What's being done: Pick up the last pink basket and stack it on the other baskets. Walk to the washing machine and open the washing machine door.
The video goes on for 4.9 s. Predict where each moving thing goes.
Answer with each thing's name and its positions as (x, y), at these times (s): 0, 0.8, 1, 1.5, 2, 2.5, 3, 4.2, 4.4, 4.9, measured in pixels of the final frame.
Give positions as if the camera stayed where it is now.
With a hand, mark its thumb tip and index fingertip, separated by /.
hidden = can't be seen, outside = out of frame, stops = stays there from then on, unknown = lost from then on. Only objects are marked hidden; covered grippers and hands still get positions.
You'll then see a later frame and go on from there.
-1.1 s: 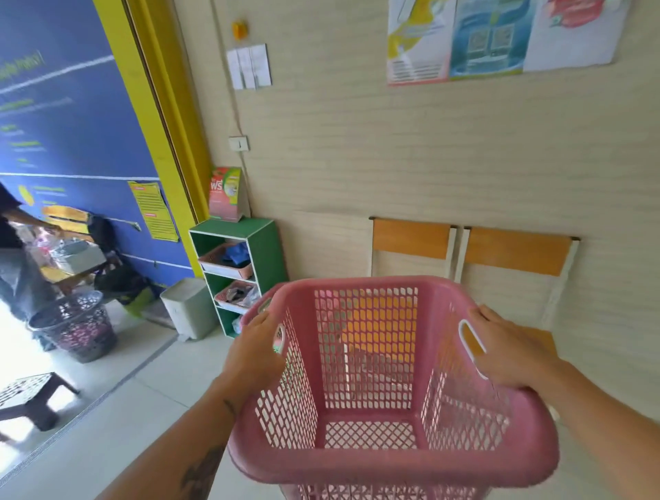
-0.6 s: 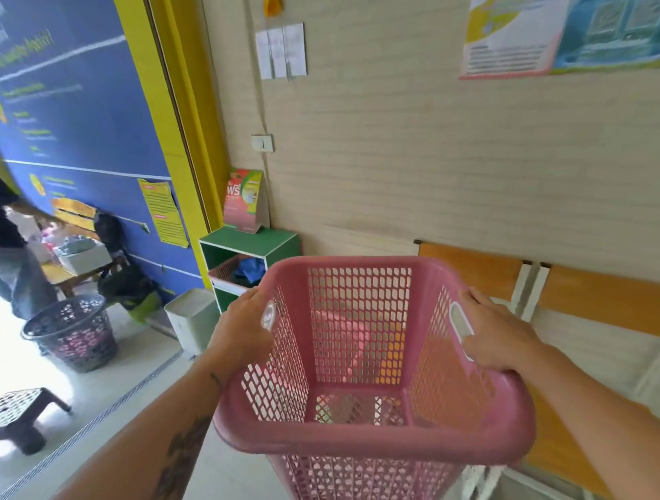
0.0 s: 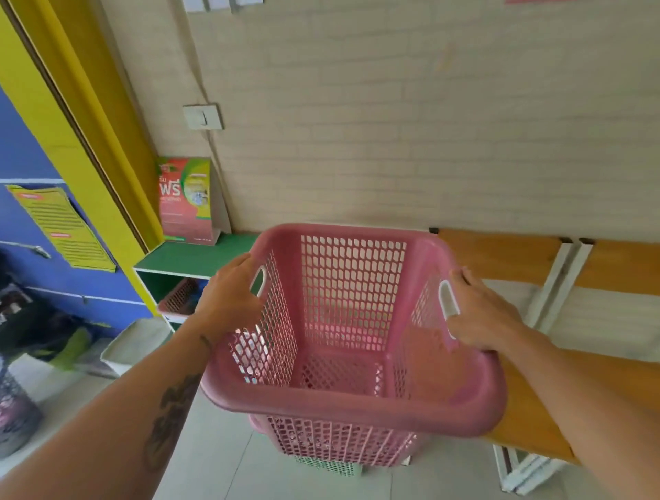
pink plastic laundry basket: (351, 340) (321, 369) (321, 379) (337, 382) (337, 382) hidden hidden hidden hidden hidden
left hand: (259, 294)/(272, 245) (262, 351)/(273, 329) (266, 366)/(277, 343) (290, 328)/(303, 324) (435, 304)/(453, 310) outside unknown
right hand: (456, 314)/(452, 285) (370, 387)/(382, 347) (368, 393)/(379, 357) (374, 361)/(393, 344) (581, 425)/(622, 415) unknown

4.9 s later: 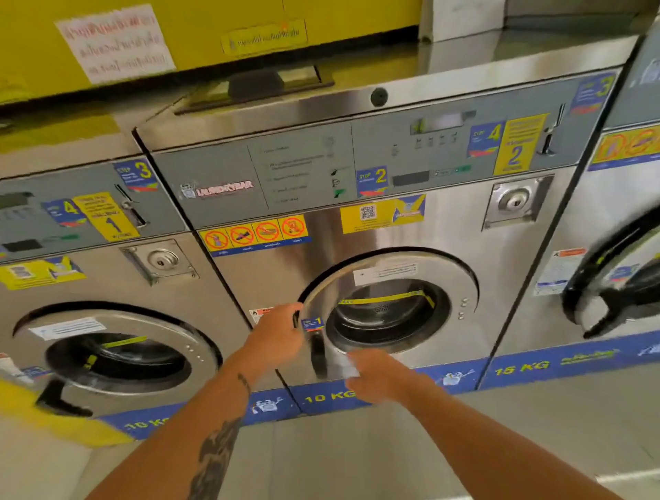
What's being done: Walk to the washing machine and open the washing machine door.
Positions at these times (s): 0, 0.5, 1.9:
round steel washing machine door: (389, 308) (392, 307) (535, 384)
left hand: (297, 328)/(303, 305) (296, 314)/(308, 294) (574, 422)/(653, 395)
right hand: (356, 378)/(353, 372) (315, 355)/(326, 353) outside

